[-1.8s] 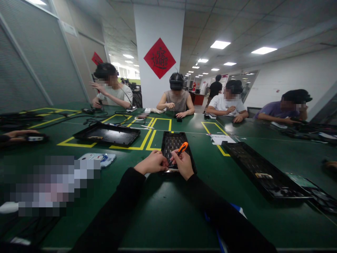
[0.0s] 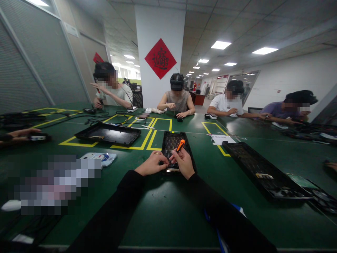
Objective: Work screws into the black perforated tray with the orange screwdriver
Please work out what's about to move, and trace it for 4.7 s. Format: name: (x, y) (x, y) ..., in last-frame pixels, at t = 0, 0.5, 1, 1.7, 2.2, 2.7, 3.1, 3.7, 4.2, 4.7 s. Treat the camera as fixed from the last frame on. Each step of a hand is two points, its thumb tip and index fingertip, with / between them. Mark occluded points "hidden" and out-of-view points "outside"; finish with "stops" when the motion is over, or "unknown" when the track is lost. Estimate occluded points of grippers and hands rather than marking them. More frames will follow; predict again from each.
left hand: (168, 166)/(169, 166) (170, 169)/(166, 168) (170, 168)/(166, 168) (168, 165)/(167, 167) (167, 162)/(167, 166) (164, 148)/(158, 153) stops

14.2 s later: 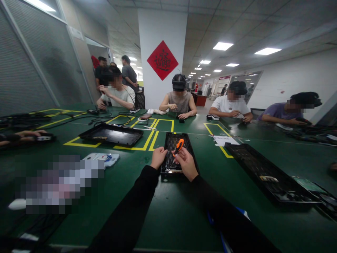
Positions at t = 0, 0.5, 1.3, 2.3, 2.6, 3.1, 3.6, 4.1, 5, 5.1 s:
orange-handled screwdriver: (177, 148) (178, 148) (179, 148) (180, 148) (179, 148) (179, 149) (178, 148) (182, 149) (185, 140) (185, 141)
right hand: (177, 155)/(176, 148) (176, 155)/(176, 148) (176, 155)/(176, 147) (177, 155)/(178, 147) (178, 154)/(179, 145) (177, 154)/(177, 148) (177, 154)/(177, 148) (178, 154)/(179, 146) (184, 140)/(185, 139) (183, 141)/(184, 140)

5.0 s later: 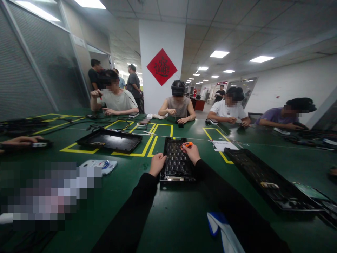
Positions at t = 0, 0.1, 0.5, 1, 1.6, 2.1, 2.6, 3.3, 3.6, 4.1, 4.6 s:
orange-handled screwdriver: (185, 145) (185, 146) (188, 146) (192, 151) (189, 153) (189, 153) (190, 155) stops
left hand: (166, 156)/(160, 160) (166, 156)/(160, 160) (166, 156)/(160, 160) (169, 155)/(164, 159) (170, 157)/(167, 158) (170, 156)/(167, 158) (174, 160)/(174, 156) (174, 158)/(174, 157) (173, 158)/(174, 157) (174, 159)/(175, 159) (174, 159)/(175, 160)
right hand: (183, 146)/(184, 144) (182, 146)/(183, 145) (185, 147)/(186, 146) (191, 150)/(192, 150) (189, 153)/(189, 152) (190, 152)/(190, 151) (192, 153)/(191, 152) stops

